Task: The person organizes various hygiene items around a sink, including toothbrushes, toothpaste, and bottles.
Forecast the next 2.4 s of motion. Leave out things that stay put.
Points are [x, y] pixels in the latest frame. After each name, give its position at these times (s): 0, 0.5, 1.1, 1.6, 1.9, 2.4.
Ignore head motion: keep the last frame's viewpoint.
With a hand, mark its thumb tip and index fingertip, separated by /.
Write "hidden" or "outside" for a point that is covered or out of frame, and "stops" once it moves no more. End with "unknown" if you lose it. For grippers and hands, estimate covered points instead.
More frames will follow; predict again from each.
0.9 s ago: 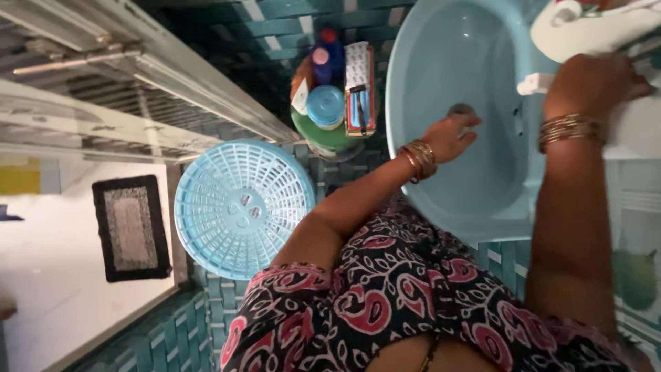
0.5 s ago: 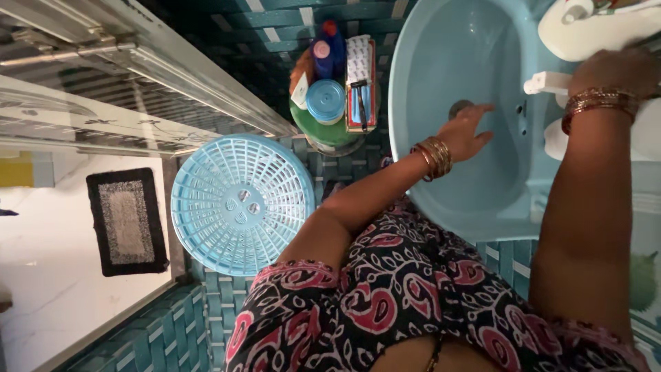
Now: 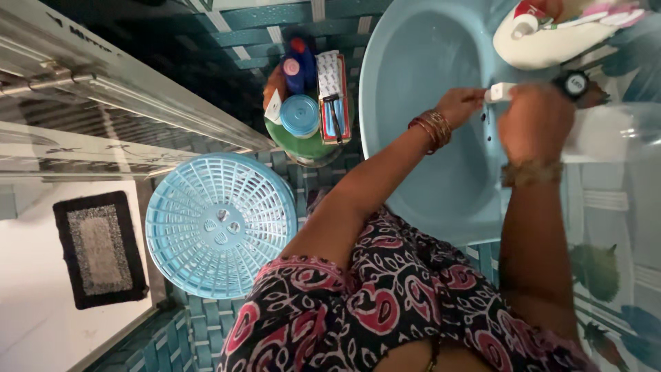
left hand: [481, 99]/[488, 89] [458, 108]/[458, 100] [444, 113]/[443, 106] [480, 126]/[479, 117] [452, 111]/[461, 109] [503, 97]/[514, 85]
right hand: [514, 105]/[513, 108] [478, 108]/[471, 103] [475, 99]/[468, 92] [474, 103]/[463, 107] [477, 97]/[470, 95] [510, 130]/[516, 104]

